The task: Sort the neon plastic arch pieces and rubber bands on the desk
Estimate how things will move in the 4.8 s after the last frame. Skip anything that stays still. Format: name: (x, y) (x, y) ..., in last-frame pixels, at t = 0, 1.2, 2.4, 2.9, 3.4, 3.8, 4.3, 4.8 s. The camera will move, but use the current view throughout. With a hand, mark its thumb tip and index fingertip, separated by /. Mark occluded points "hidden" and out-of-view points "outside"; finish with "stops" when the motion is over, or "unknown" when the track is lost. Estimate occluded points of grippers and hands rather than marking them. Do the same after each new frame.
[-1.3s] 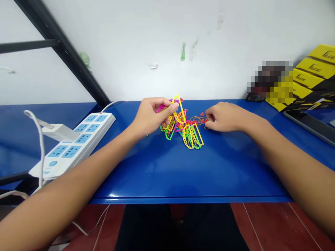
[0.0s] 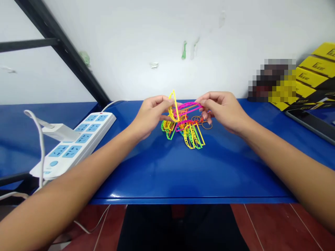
yellow and pink arch bunch: (181, 109) (179, 121) (179, 113) (181, 122) (180, 129) (174, 139) (174, 136) (174, 140)
left hand: (179, 101)/(176, 107) (186, 119)/(178, 125) (189, 112)/(181, 115) (193, 120)/(183, 123) (194, 122)/(180, 128) (190, 136)/(173, 141) (193, 126)/(175, 136) (192, 134)/(170, 139)
right hand: (193, 102)/(196, 105) (195, 116)/(192, 120) (199, 114)/(196, 115) (183, 121)/(185, 122) (187, 114)/(189, 118) (185, 118)/(186, 121) (188, 113)/(191, 118) (188, 116)/(190, 121)

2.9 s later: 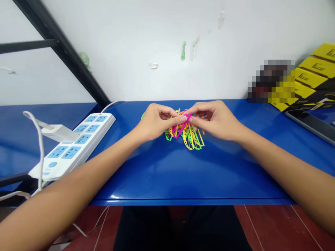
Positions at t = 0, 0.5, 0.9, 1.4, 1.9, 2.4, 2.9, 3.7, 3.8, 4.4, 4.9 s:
yellow and pink arch bunch: (180, 123) (179, 130) (171, 140) (172, 137) (171, 142) (175, 131) (166, 106) (155, 103) (155, 103) (151, 109) hidden
brown rubber band: hidden hidden hidden hidden hidden (189, 113) (191, 114) (196, 120) stops
left hand: (192, 121)/(182, 124) (193, 124)/(180, 129) (189, 138)/(172, 142) (192, 127)/(174, 138) (191, 135)/(169, 140) (193, 119)/(177, 131) (172, 94)/(164, 112) (155, 93)/(163, 95) (154, 94)/(161, 91) (150, 105)/(148, 112) (141, 115)/(137, 116)
right hand: (182, 122)/(185, 123) (187, 116)/(188, 119) (184, 119)/(186, 122) (188, 114)/(190, 119) (188, 117)/(189, 122) (193, 112)/(195, 117) (196, 120)/(201, 121) (206, 124)/(212, 127) (207, 125)/(213, 127) (206, 115)/(212, 118) (217, 110)/(222, 107)

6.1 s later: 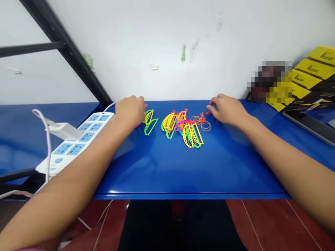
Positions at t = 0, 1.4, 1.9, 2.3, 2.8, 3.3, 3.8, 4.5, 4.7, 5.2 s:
yellow and green arch bunch: (192, 135) (186, 120) (180, 108) (178, 110) (179, 112) (181, 113) (167, 107) (167, 105) (168, 104) (173, 109)
small red plastic clip: hidden (193, 103) (190, 103) (189, 105) (189, 113) (193, 116) hidden hidden hidden hidden
small red plastic clip: hidden hidden hidden hidden hidden hidden (177, 103) (177, 97) (178, 96) (185, 104)
left hand: (145, 106)/(142, 106) (192, 119)/(183, 126) (179, 108)/(174, 114) (185, 104)/(174, 122) (180, 112)/(174, 116) (181, 116)/(177, 116) (175, 101)/(163, 114) (173, 99)/(165, 113) (176, 98)/(166, 112) (181, 107)/(172, 120)
right hand: (207, 107)/(210, 108) (183, 110)/(192, 105) (186, 105)/(194, 110) (184, 107)/(193, 112) (185, 117)/(188, 121) (190, 121)/(189, 123) (197, 108)/(193, 109) (204, 111)/(201, 113) (204, 109)/(202, 110) (196, 107)/(194, 109)

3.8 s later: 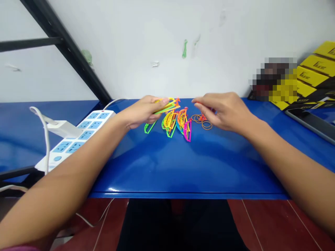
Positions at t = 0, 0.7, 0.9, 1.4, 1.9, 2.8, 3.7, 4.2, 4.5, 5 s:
yellow and green arch bunch: (167, 105) (168, 103) (169, 102) (173, 107) (180, 113) (174, 108) (176, 112) (179, 116) (181, 117) (179, 113)
small red plastic clip: (177, 100) (178, 94) (178, 94) (186, 102) (187, 111) hidden hidden hidden hidden hidden
left hand: (175, 98)/(163, 112) (174, 96)/(165, 110) (176, 95)/(166, 110) (182, 105)/(172, 118) (183, 116)/(179, 118) (182, 104)/(169, 119) (183, 109)/(169, 121) (183, 116)/(175, 122) (184, 116)/(174, 122) (182, 107)/(169, 118)
right hand: (198, 106)/(194, 107) (205, 109)/(203, 111) (205, 107)/(203, 109) (197, 105)/(195, 107) (191, 115)/(186, 117) (203, 113)/(202, 115) (199, 108)/(196, 108) (184, 121)/(187, 122) (180, 126)/(190, 126) (183, 125)/(191, 130)

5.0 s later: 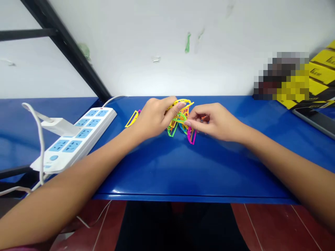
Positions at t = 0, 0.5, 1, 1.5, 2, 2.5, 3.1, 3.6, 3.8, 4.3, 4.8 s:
yellow and green arch bunch: (181, 111) (171, 103) (168, 98) (170, 101) (174, 106) (183, 115) (184, 113) (185, 116) (185, 116) (187, 121) (186, 126)
left hand: (185, 104)/(171, 116) (177, 89)/(160, 107) (174, 86)/(157, 106) (178, 90)/(160, 107) (183, 95)/(164, 112) (188, 106)/(177, 119) (191, 107)/(177, 120) (194, 108)/(182, 124) (193, 107)/(183, 124) (195, 104)/(180, 125) (198, 108)/(187, 126)
right hand: (185, 123)/(194, 129) (197, 119)/(203, 121) (199, 117)/(199, 118) (200, 122)/(199, 123) (198, 122)/(199, 124) (180, 120)/(187, 121) (187, 106)/(191, 108) (184, 118)/(188, 115) (184, 115)/(189, 113) (186, 111)/(194, 113) (184, 115)/(193, 120)

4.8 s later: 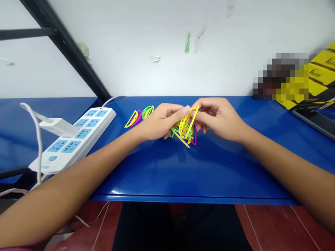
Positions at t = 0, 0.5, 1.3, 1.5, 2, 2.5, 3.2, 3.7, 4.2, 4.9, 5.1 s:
yellow and green arch bunch: (186, 126) (186, 128) (183, 125) (183, 128) (182, 122) (188, 121) (183, 137) (181, 128) (179, 126) (172, 96) (173, 98)
brown rubber band: hidden hidden (196, 104) (193, 106) hidden hidden (191, 113) (197, 102) (194, 111) (207, 108) (215, 111)
left hand: (198, 109)/(186, 126) (201, 116)/(184, 132) (197, 117)/(180, 129) (192, 123)/(176, 133) (186, 116)/(176, 125) (199, 120)/(187, 128) (195, 138)/(180, 142) (201, 122)/(180, 133) (197, 120)/(176, 130) (174, 85)/(165, 101) (178, 88)/(168, 104)
right hand: (183, 115)/(193, 120) (185, 114)/(193, 119) (193, 99)/(197, 105) (190, 103)/(194, 108) (189, 115)/(195, 120) (192, 111)/(196, 117) (187, 107)/(195, 115) (193, 97)/(198, 106) (193, 101)/(199, 109) (199, 97)/(202, 106) (196, 103)/(211, 108)

